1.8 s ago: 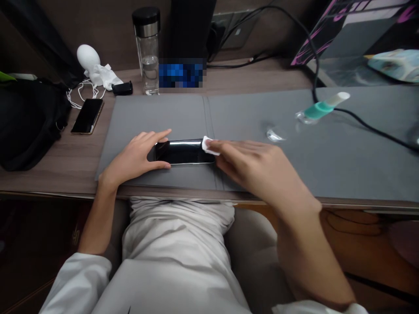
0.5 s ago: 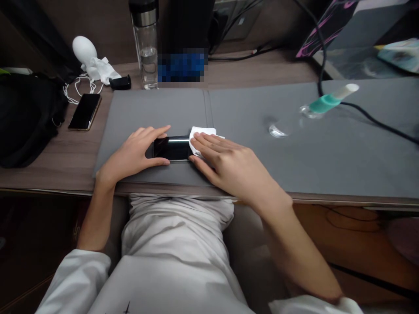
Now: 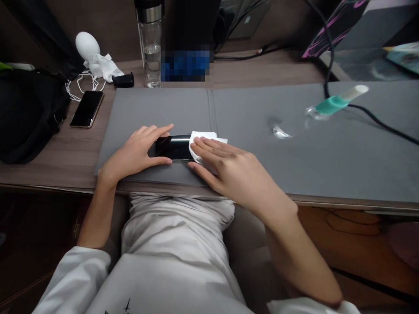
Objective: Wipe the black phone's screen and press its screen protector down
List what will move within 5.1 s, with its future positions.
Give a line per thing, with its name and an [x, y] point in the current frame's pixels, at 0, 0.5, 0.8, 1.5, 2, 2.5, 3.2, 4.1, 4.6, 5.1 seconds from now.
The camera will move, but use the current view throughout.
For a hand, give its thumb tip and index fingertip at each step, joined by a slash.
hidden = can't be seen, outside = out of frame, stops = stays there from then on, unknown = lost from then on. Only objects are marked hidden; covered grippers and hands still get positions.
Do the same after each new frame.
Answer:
white tissue: [203, 142] [200, 146] [196, 141] [189, 147] [188, 146] [181, 144] [171, 149] [165, 145] [177, 147] [201, 144]
left hand: [171, 162]/[175, 127] [173, 161]/[175, 128] [174, 162]/[175, 128] [174, 161]/[176, 128] [173, 162]/[176, 129] [171, 161]/[176, 129] [170, 165]/[176, 122] [168, 166]/[169, 124] [172, 169]/[172, 126] [172, 158]/[174, 136]
right hand: [193, 163]/[190, 147] [188, 169]/[183, 150] [178, 171]/[182, 144] [175, 174]/[175, 149] [176, 173]/[174, 150] [170, 170]/[170, 148] [160, 172]/[161, 153] [156, 166]/[151, 156] [175, 165]/[165, 159] [199, 164]/[186, 153]

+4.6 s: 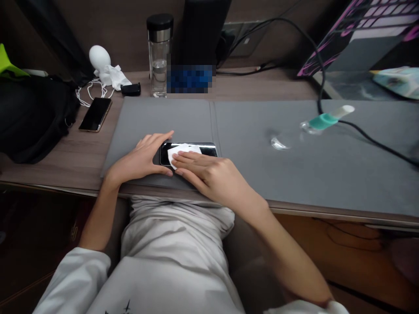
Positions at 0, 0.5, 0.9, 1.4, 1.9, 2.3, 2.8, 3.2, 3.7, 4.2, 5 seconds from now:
white tissue: [183, 153] [207, 151] [210, 152] [257, 142] stops
clear screen protector: [204, 151] [204, 151] [204, 151] [204, 151] [190, 153] stops
left hand: [176, 174]/[177, 133] [176, 164]/[179, 142] [175, 164]/[177, 146] [175, 163]/[177, 148] [174, 164]/[177, 147] [175, 167]/[177, 148] [174, 166]/[177, 148] [175, 166]/[177, 147] [175, 165]/[179, 142] [175, 162]/[181, 135] [172, 159]/[180, 138]
right hand: [179, 170]/[170, 164] [202, 170]/[190, 159] [213, 167]/[195, 161] [228, 163]/[223, 140] [214, 164]/[208, 141] [216, 163]/[209, 141] [217, 163]/[212, 140] [217, 164]/[212, 137] [219, 162]/[213, 135] [221, 161]/[218, 127] [212, 164]/[206, 140]

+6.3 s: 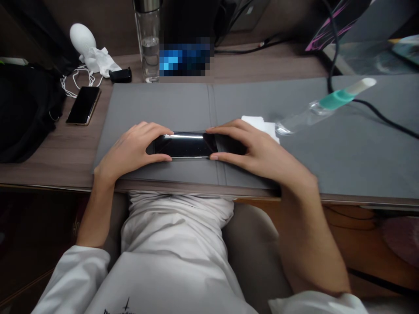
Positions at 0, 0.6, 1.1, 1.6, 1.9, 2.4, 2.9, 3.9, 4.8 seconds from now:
left hand: [171, 159]/[172, 137] [171, 157]/[175, 143] [170, 157]/[175, 143] [170, 157]/[176, 144] [169, 157]/[177, 144] [170, 157]/[176, 144] [170, 157]/[176, 143] [170, 160]/[174, 127] [169, 160]/[173, 128]

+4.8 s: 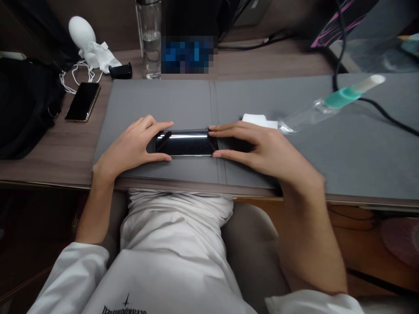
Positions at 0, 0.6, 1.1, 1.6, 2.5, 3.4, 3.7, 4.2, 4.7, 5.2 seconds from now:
left hand: [169, 158]/[173, 126] [168, 157]/[174, 127] [170, 159]/[175, 117] [169, 158]/[175, 121] [171, 161]/[175, 124] [171, 157]/[176, 125] [170, 158]/[173, 126] [171, 156]/[172, 134] [179, 157]/[178, 133] [178, 156]/[173, 133]
right hand: [213, 153]/[204, 137] [213, 154]/[204, 139] [213, 154]/[205, 140] [213, 154]/[205, 139] [213, 154]/[206, 139] [213, 154]/[204, 136] [213, 153]/[204, 134] [214, 153]/[206, 131] [214, 151]/[206, 129] [171, 163]/[162, 148]

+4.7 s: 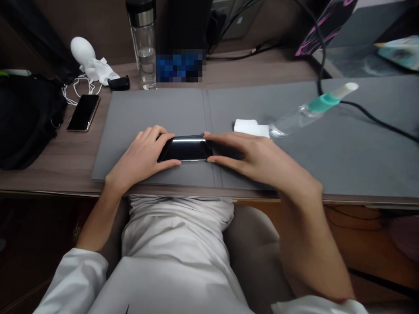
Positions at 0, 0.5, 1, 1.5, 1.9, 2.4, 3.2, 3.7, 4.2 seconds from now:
left hand: [176, 163]/[175, 140] [176, 162]/[170, 140] [164, 157]/[166, 140] [176, 159]/[169, 143] [178, 163]/[171, 141] [177, 163]/[171, 140] [176, 162]/[170, 139] [177, 162]/[171, 138] [170, 162]/[172, 137]
right hand: [210, 157]/[201, 136] [168, 169]/[159, 154] [157, 165]/[150, 158] [161, 165]/[154, 153] [177, 164]/[171, 149] [204, 152]/[191, 146] [220, 141]/[202, 145] [220, 143]/[203, 145] [214, 150]/[200, 146]

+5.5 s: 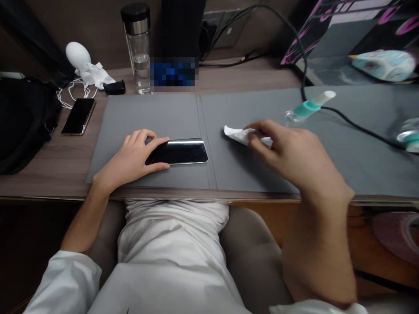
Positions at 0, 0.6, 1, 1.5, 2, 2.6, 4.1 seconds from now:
white tissue: [244, 135] [239, 138] [258, 151] [227, 146] [215, 150] [216, 141] [189, 153]
right hand: [248, 140]/[242, 137] [247, 145]/[243, 141] [261, 142]/[260, 139] [229, 135]/[229, 138] [220, 152]/[215, 150] [225, 144]/[217, 143] [190, 163]/[187, 147]

